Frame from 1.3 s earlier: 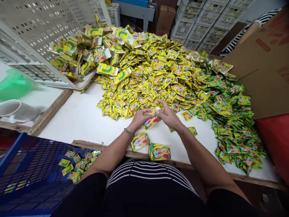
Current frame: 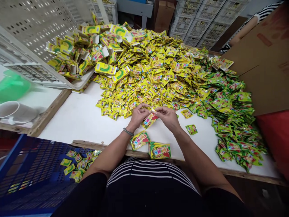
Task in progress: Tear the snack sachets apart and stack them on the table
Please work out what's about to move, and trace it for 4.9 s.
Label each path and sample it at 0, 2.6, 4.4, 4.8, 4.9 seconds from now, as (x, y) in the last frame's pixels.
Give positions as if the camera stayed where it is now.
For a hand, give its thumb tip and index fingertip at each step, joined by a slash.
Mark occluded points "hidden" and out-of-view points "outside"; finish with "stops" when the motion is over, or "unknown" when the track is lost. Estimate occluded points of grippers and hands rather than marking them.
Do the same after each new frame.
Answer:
yellow-green snack box: (150, 119) (145, 141) stops
yellow-green snack box: (121, 74) (143, 93) (152, 114) stops
small yellow sachet: (186, 113) (187, 111) (170, 107) (164, 108) (161, 108)
left hand: (153, 111)/(149, 107) (140, 94)/(139, 89) (154, 113)/(152, 109) stops
right hand: (154, 112)/(154, 111) (178, 114)/(180, 110) (165, 104)/(169, 106) (159, 109)/(165, 113) (158, 110)/(162, 111)

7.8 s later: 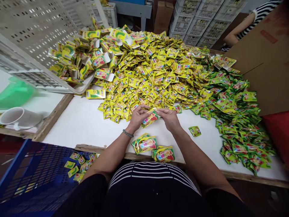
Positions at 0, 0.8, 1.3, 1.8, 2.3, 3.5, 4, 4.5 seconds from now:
yellow-green snack box: (147, 144) (147, 144) (149, 149) (92, 164) hidden hidden hidden hidden
yellow-green snack box: (151, 118) (152, 131) (149, 146) (88, 158) hidden hidden hidden hidden
stack of yellow-green snack boxes: (142, 145) (142, 145) (147, 151) (97, 166) hidden hidden hidden hidden
stack of yellow-green snack boxes: (163, 154) (163, 154) (164, 160) (121, 160) hidden hidden hidden hidden
bunch of open yellow snack boxes: hidden hidden hidden hidden hidden (92, 62) (102, 68) (95, 91)
left hand: (152, 113)/(148, 109) (160, 126)/(156, 119) (152, 151)/(147, 140) (97, 182)/(95, 144) (44, 168)/(28, 156) (114, 104)/(110, 100) (102, 98)/(90, 96) (90, 94)/(87, 94)
right hand: (154, 111)/(154, 109) (166, 139)/(163, 127) (165, 164)/(162, 151) (121, 169)/(119, 148) (71, 149)/(72, 135) (111, 54)/(118, 47) (99, 45)/(108, 47) (86, 82)/(89, 80)

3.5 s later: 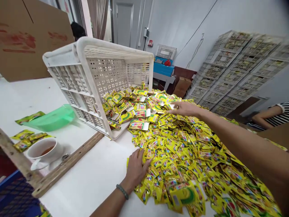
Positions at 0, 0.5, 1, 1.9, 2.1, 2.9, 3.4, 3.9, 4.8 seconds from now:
yellow-green snack box: hidden hidden hidden hidden hidden (157, 153) outside outside outside
bunch of open yellow snack boxes: (144, 112) (144, 114) (132, 136) (161, 156) (170, 161) (175, 163) stops
left hand: (149, 160)/(144, 150) (140, 148)/(127, 139) (133, 142)/(125, 136) (171, 192)/(163, 156) (174, 190)/(166, 158) (165, 163)/(156, 146) outside outside outside
right hand: (167, 113)/(169, 107) (151, 100)/(155, 101) (133, 128)/(132, 124) unknown

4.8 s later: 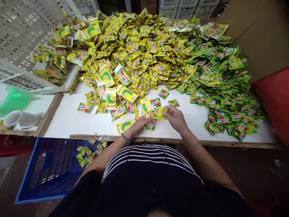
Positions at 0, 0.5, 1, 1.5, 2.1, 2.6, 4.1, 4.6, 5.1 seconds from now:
small green sachet: (156, 103) (156, 103) (156, 103) (162, 102) (155, 114) hidden hidden hidden hidden
left hand: (154, 117)/(155, 117) (156, 126)/(153, 123) (154, 121)/(151, 119) (150, 120)/(145, 116) (153, 122)/(150, 116) (152, 120)/(150, 115) (156, 122)/(152, 115) (152, 119)/(152, 114) (153, 120)/(154, 116)
right hand: (161, 113)/(163, 110) (160, 114)/(159, 114) (155, 112)/(155, 112) (158, 101)/(163, 103) (152, 115)/(156, 117) (152, 117)/(150, 121) (154, 116)/(155, 115) (156, 116)/(152, 115) (156, 118)/(154, 116)

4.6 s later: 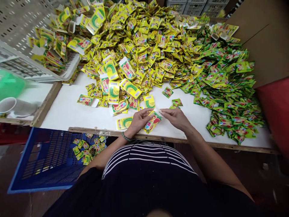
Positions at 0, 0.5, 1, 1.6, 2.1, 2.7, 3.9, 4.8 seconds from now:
yellow-green snack box: (153, 121) (153, 123) (153, 123) (153, 123) (155, 122) (158, 124) stops
yellow-green snack box: (149, 102) (149, 102) (149, 102) (149, 102) (149, 102) (151, 106) (152, 113) (149, 112)
small yellow-green sachet: (174, 108) (174, 108) (174, 108) (174, 108) (174, 108) (172, 107) (157, 104) hidden
left hand: (156, 116)/(155, 111) (157, 117)/(157, 113) (158, 119)/(158, 113) (156, 115)/(157, 111) (160, 114)/(157, 110) (153, 103)/(149, 97) (156, 111)/(153, 108) (153, 110)/(150, 107)
right hand: (159, 114)/(155, 113) (160, 116)/(157, 113) (159, 118)/(159, 116) (159, 118)/(155, 117) (159, 119)/(156, 113) (170, 109)/(174, 102) (155, 107)/(157, 106) (164, 97)/(161, 97)

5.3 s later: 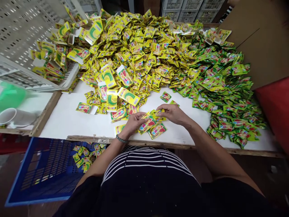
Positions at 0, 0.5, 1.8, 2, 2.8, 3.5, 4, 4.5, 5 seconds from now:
yellow-green snack box: (147, 123) (149, 122) (147, 124) (147, 124) (146, 126) (160, 136) stops
yellow-green snack box: (121, 129) (121, 129) (121, 129) (121, 129) (121, 129) (121, 129) (131, 126) (137, 128) (143, 120)
left hand: (151, 120)/(149, 116) (154, 120)/(151, 114) (150, 118)/(147, 112) (149, 117)/(142, 110) (150, 117)/(147, 112) (166, 131)/(167, 126) (132, 124)/(132, 123) (136, 131)/(136, 128) (145, 117)/(142, 110)
right hand: (156, 114)/(156, 113) (154, 109)/(157, 112) (151, 115)/(150, 111) (151, 115)/(148, 116) (154, 121)/(150, 118) (166, 97)/(164, 99) (160, 95)/(157, 98) (162, 108)/(166, 107) (161, 114)/(163, 110)

